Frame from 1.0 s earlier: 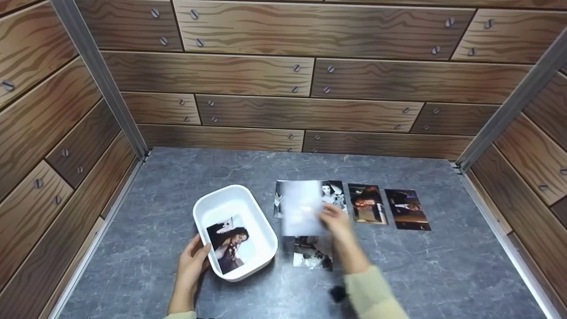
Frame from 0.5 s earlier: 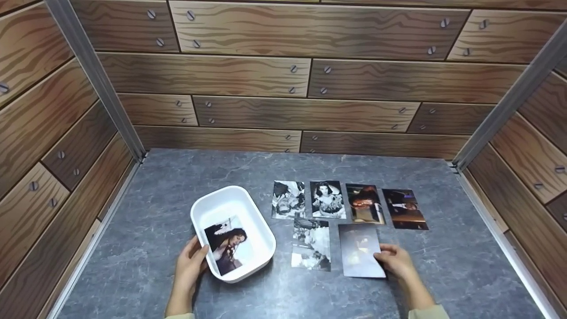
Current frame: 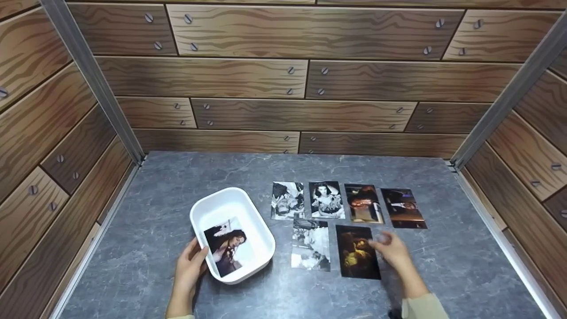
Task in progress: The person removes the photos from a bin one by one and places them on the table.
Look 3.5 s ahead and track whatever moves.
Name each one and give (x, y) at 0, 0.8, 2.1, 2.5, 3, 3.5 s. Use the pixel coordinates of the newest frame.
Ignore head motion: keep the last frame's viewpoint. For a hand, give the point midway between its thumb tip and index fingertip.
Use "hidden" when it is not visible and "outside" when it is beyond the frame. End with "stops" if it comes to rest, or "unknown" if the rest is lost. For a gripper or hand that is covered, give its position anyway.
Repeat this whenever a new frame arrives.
color photo of a long-haired woman: (229, 247) (229, 247) (236, 232) (330, 211) hidden hidden

